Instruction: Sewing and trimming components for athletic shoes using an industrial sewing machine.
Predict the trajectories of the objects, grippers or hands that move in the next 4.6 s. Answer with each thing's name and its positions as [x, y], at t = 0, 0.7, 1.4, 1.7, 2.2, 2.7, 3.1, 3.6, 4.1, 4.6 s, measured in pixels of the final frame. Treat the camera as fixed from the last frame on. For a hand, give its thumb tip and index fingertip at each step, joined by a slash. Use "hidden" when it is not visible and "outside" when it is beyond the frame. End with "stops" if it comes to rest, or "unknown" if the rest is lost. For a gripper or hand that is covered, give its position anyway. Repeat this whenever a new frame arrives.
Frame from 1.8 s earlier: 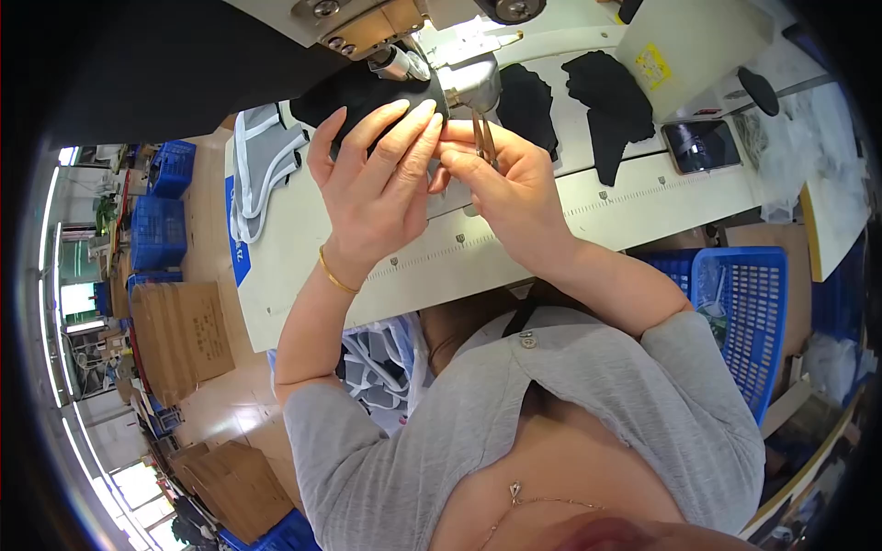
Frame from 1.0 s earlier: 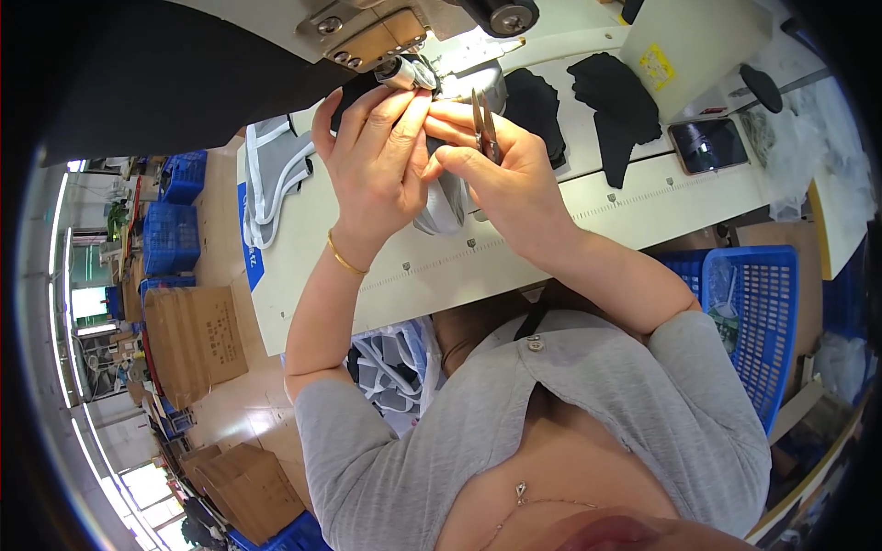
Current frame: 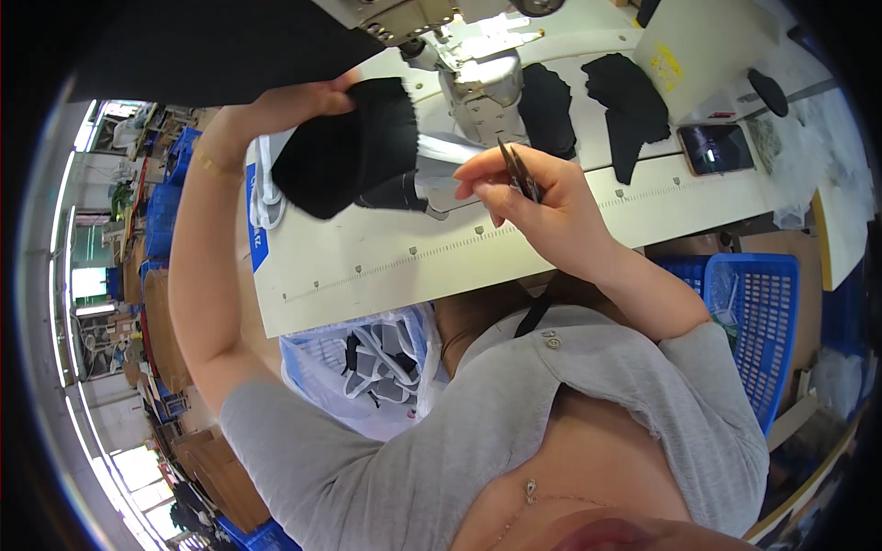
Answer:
metal thread snips: [520, 172] [477, 173] [500, 152] [501, 179] [514, 206] [512, 258] [508, 228] [517, 218] [530, 180] [533, 94]
gray shoe upper with black lining: [379, 158] [477, 269] [483, 256] [486, 251] [487, 241] [498, 269] [496, 275] [492, 275] [475, 243] [465, 177]
left hand: [340, 105]/[339, 94] [438, 219]/[445, 194] [464, 220]/[465, 218] [462, 211]/[458, 204] [444, 214]/[450, 196] [454, 217]/[452, 222] [459, 234]/[453, 223] [456, 215]/[454, 208] [438, 152]/[445, 143] [440, 67]/[431, 57]
right hand: [486, 187]/[466, 177] [465, 222]/[467, 203] [480, 201]/[461, 173] [474, 208]/[472, 200] [493, 219]/[489, 206] [498, 233]/[489, 227] [492, 240]/[483, 223] [487, 234]/[494, 216] [495, 190]/[506, 191] [495, 102]/[501, 111]

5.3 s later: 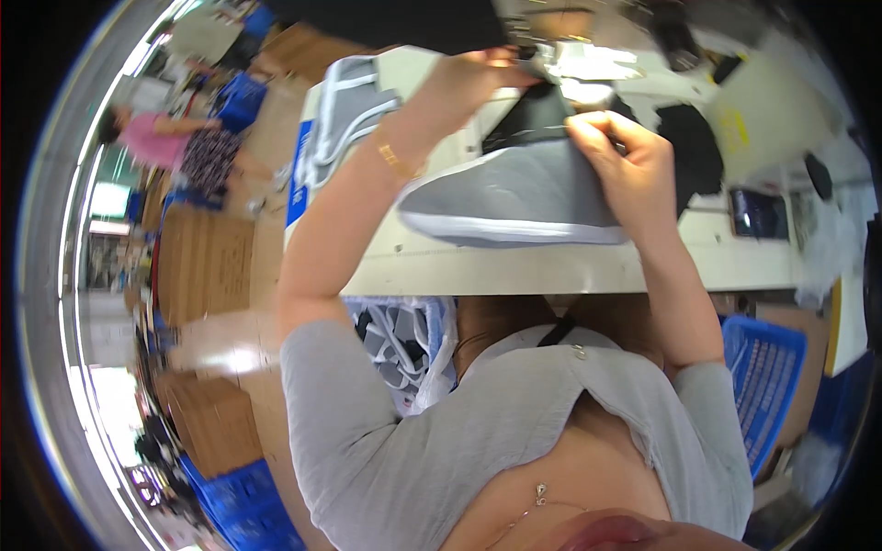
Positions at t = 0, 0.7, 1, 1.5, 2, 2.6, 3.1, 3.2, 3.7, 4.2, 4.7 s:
metal thread snips: [611, 141] [617, 145] [612, 156] [621, 157] [615, 127] [633, 133] [633, 133] [634, 137] [622, 143] [617, 128] [617, 127]
gray shoe upper with black lining: [524, 182] [565, 197] [568, 196] [571, 200] [568, 174] [557, 188] [566, 182] [566, 180] [562, 176] [562, 165] [560, 163]
left hand: [535, 80]/[527, 68] [567, 178]/[573, 126] [557, 174]/[567, 128] [553, 169]/[563, 134] [547, 141]/[559, 112] [553, 144]/[561, 117] [555, 141]/[564, 112] [554, 143]/[565, 109] [543, 146]/[556, 111] [532, 132]/[549, 101] [530, 131]/[548, 99]
right hand: [576, 126]/[578, 131] [584, 138]/[578, 141] [579, 144]/[573, 142] [588, 152]/[578, 154] [582, 121]/[570, 126] [595, 133]/[587, 131] [597, 136]/[589, 137] [596, 134]/[588, 136] [587, 141]/[579, 139] [584, 126]/[576, 125] [582, 124]/[574, 122]

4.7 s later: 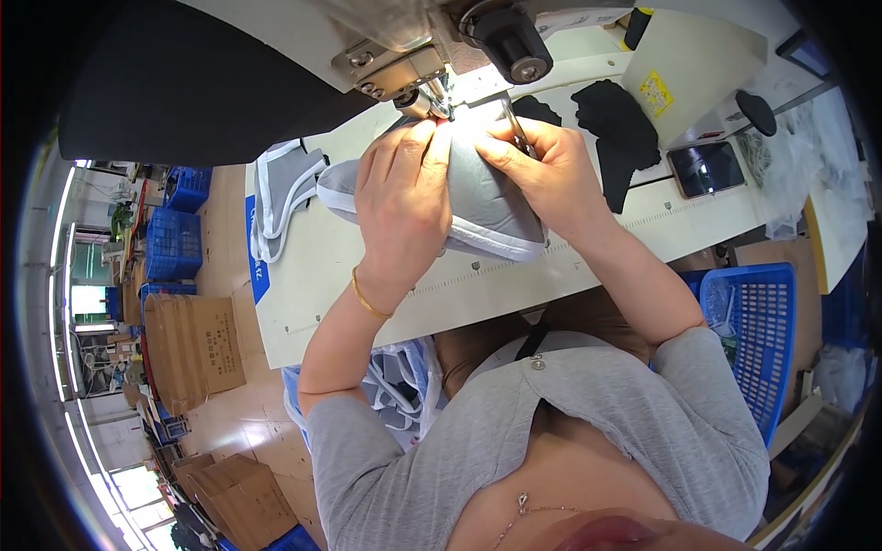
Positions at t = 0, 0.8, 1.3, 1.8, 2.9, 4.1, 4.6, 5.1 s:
metal thread snips: [520, 135] [521, 129] [532, 161] [511, 247] [545, 277] [534, 247] [515, 201] [514, 128]
gray shoe upper with black lining: [471, 190] [475, 191] [447, 197] [426, 286] [475, 320] [490, 309] [415, 252] [386, 166]
left hand: [435, 167]/[442, 130] [452, 177]/[441, 134] [401, 208]/[398, 175] [409, 277]/[402, 268] [475, 276]/[485, 273] [488, 276]/[477, 267] [437, 191]/[432, 187] [397, 115]/[412, 110]
right hand: [481, 144]/[477, 144] [488, 141]/[486, 144] [503, 187]/[497, 178] [508, 277]/[497, 264] [528, 280]/[496, 279] [518, 258]/[533, 250] [486, 223]/[485, 221] [476, 145]/[481, 161]

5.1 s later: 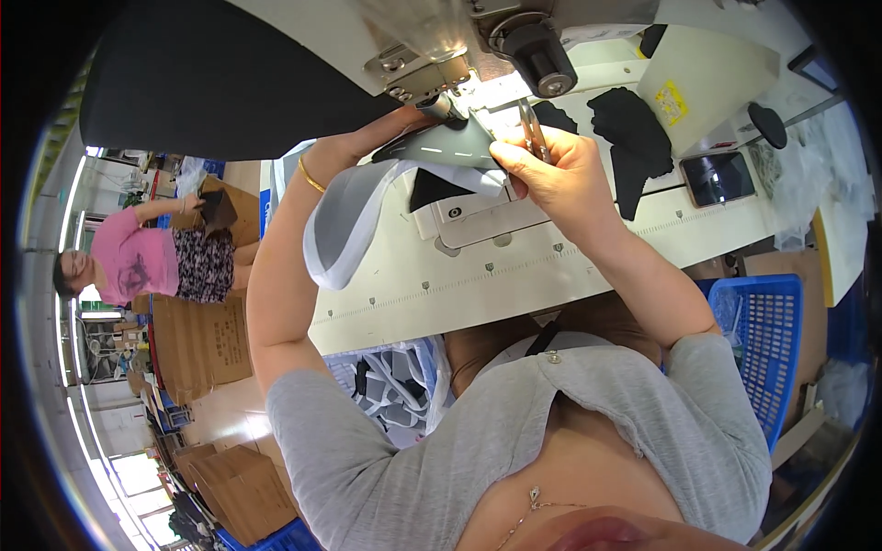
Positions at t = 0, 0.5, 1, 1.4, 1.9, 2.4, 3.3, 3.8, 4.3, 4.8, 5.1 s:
metal thread snips: [533, 134] [528, 144] [527, 148] [525, 148] [507, 141] [508, 155] [549, 198] [502, 269] [505, 242] [500, 251] [532, 246]
gray shoe upper with black lining: [407, 165] [400, 156] [405, 154] [381, 145] [382, 125] [397, 122] [445, 139] [391, 233] [477, 302] [494, 313] [501, 301]
left hand: [418, 116]/[432, 112] [322, 163]/[327, 140] [318, 252]/[315, 211] [482, 182]/[478, 156] [458, 159]/[463, 133] [452, 171]/[465, 139] [442, 148]/[433, 109] [364, 225]/[350, 211] [433, 233]/[447, 245] [466, 240]/[477, 258] [452, 216]/[471, 231]
right hand: [496, 149]/[500, 165] [494, 151]/[495, 171] [496, 153]/[503, 182] [494, 156]/[485, 175] [479, 153]/[467, 173] [478, 165]/[460, 176] [518, 198]/[496, 189] [468, 243]/[458, 209] [490, 258]/[502, 234] [502, 263]/[516, 240] [512, 261]/[520, 234]

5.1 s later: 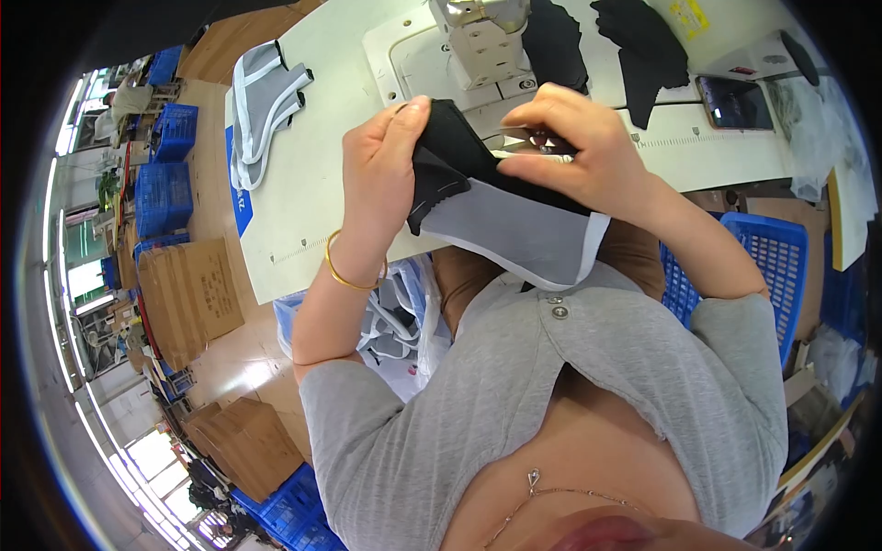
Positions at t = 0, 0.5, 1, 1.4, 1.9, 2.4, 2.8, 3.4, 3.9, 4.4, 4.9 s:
metal thread snips: [533, 142] [536, 135] [541, 117] [506, 131] [528, 84] [500, 109] [487, 100] [489, 91] [489, 137] [499, 149] [506, 159]
gray shoe upper with black lining: [496, 209] [499, 180] [496, 171] [502, 175] [489, 142] [476, 162] [503, 189] [511, 199] [483, 189] [325, 259] [386, 312]
left hand: [431, 108]/[456, 128] [445, 120]/[455, 127] [436, 110]/[445, 109] [453, 116]/[464, 113] [460, 114]/[396, 91] [427, 109]/[411, 94] [452, 122]/[440, 85] [474, 128]/[472, 99] [439, 117]/[433, 84] [252, 266]/[247, 260] [421, 313]/[396, 300]
right hand: [509, 160]/[517, 128] [510, 142]/[518, 134] [523, 120]/[517, 99] [504, 144]/[513, 116] [492, 103]/[499, 108] [483, 133]/[491, 84] [483, 127]/[499, 86] [486, 107]/[502, 85] [488, 159]/[498, 128] [575, 133]/[561, 113] [509, 171]/[503, 155]

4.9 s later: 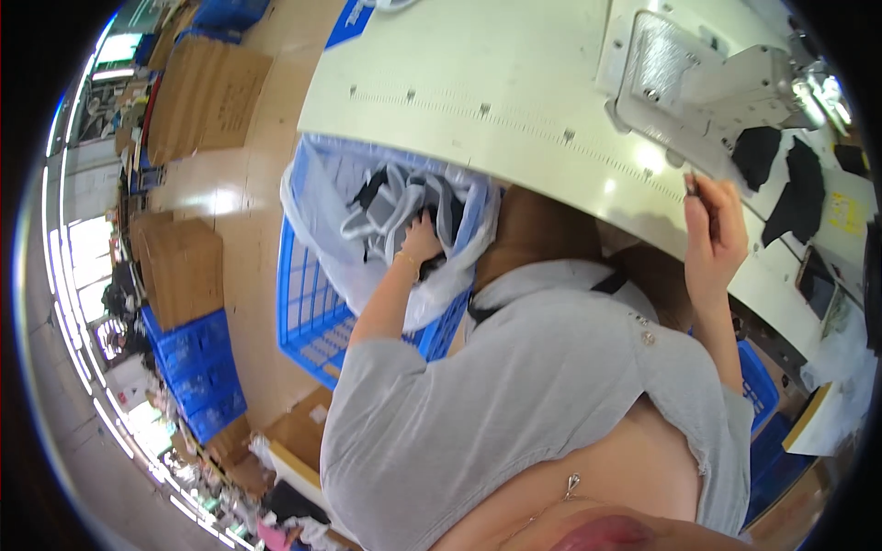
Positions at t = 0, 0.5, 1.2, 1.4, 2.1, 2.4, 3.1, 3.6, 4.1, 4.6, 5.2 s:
metal thread snips: [692, 189] [695, 224] [675, 209] [677, 209] [725, 235] [717, 230] [731, 199] [798, 217] [795, 209] [789, 208] [809, 218]
gray shoe upper with black lining: [407, 214] [432, 223] [432, 223] [432, 223] [432, 223] [432, 223] [432, 223] hidden hidden hidden hidden
gray shoe upper with black lining: outside outside outside outside [731, 218] [730, 208] [717, 221] [764, 272] [770, 277] [750, 270] [745, 270]
left hand: [439, 235]/[423, 207] outside outside outside [699, 167]/[712, 163] [682, 149]/[691, 127] [670, 126]/[660, 125] [688, 145]/[676, 156] [699, 153]/[688, 162] [700, 158]/[688, 169] [698, 163]/[688, 173]
right hand: [687, 199]/[692, 183] [674, 203]/[681, 200] [666, 213]/[675, 202] [668, 213]/[675, 204] [708, 206]/[717, 196] [681, 199]/[697, 200] [711, 175]/[705, 187] [792, 210]/[799, 210] [795, 209]/[802, 203] [786, 206]/[791, 206] [796, 211]/[793, 210]

